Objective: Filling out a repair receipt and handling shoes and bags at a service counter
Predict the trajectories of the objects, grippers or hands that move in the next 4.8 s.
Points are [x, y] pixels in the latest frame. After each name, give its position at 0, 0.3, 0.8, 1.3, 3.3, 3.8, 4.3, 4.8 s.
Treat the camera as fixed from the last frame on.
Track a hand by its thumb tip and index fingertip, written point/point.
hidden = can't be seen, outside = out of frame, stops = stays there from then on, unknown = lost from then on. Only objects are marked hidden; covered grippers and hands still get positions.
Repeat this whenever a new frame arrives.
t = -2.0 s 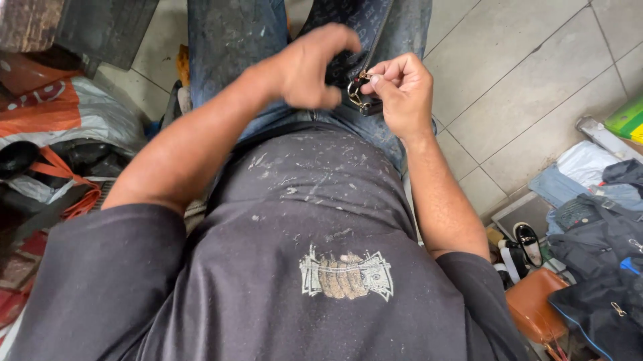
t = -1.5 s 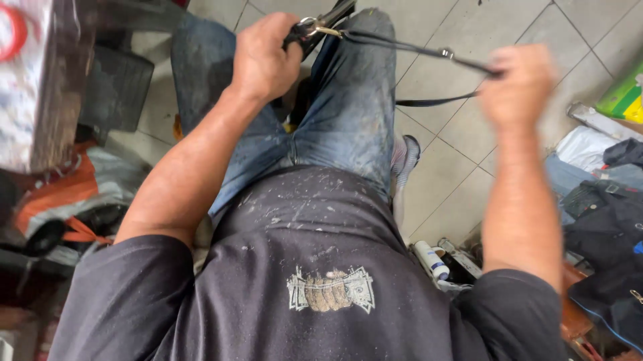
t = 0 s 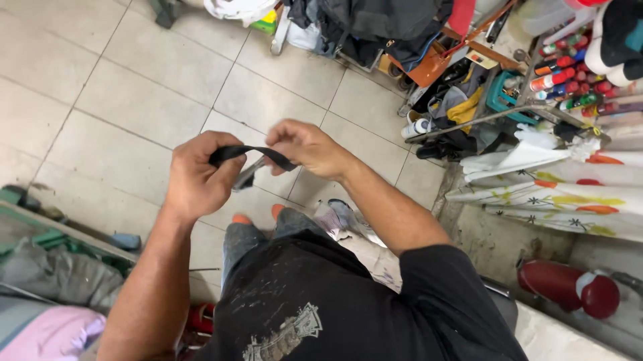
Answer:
small patterned shoulder bag: [247, 176] [280, 153] [291, 104] [330, 11] outside outside hidden hidden
plain black handbag: [392, 20] [392, 20] [392, 20] [392, 20] [278, 160] [152, 123] [44, 77] outside
left hand: [243, 159]/[244, 149] [245, 96]/[253, 79] [287, 15]/[296, 3] outside outside [225, 52]/[239, 86] outside outside
right hand: [271, 153]/[266, 145] [309, 115]/[312, 95] [335, 57]/[343, 43] outside [307, 104]/[317, 110] outside outside outside

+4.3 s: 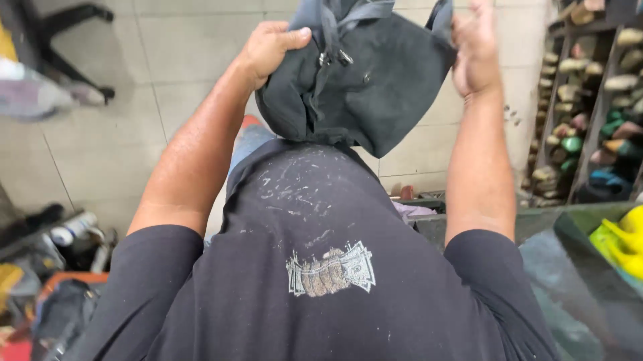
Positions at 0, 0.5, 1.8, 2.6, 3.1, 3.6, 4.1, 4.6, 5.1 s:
plain black handbag: [354, 80] [470, 58] outside outside outside outside hidden hidden hidden
left hand: [310, 38]/[307, 45] outside outside outside outside outside unknown
right hand: [448, 30]/[467, 7] [578, 38]/[610, 33] outside outside outside outside unknown

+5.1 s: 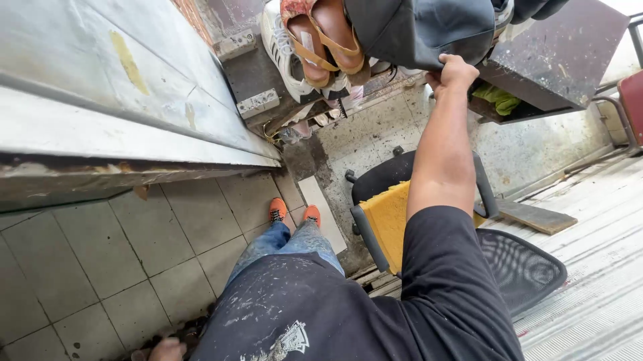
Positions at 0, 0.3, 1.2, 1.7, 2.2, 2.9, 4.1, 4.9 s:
left hand: [189, 340]/[186, 336] [199, 315]/[195, 310] [67, 297]/[70, 288] [16, 334]/[19, 338] outside outside outside outside
right hand: [444, 55]/[457, 62] [452, 63]/[500, 74] [223, 251]/[228, 235] [70, 226]/[86, 213] [31, 274]/[46, 262] outside outside outside

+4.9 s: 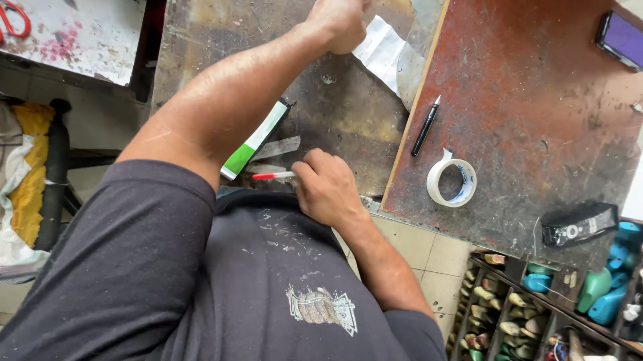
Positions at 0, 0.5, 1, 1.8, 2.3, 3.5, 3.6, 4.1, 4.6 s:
ballpoint pen with red cap: [288, 174] [362, 232] [412, 198] [298, 147] [268, 134] [272, 137] stops
white paper slip: [390, 58] [396, 64] [319, 141] [257, 133] [230, 124] stops
left hand: [342, 22]/[363, 24] [375, 40]/[381, 22] [297, 123]/[303, 103] [250, 183]/[230, 141] [238, 181]/[217, 143] stops
right hand: [301, 175]/[303, 174] [356, 219]/[327, 211] [381, 164]/[384, 141] [269, 134]/[256, 138] [242, 145]/[235, 149] [244, 146]/[239, 148] stops

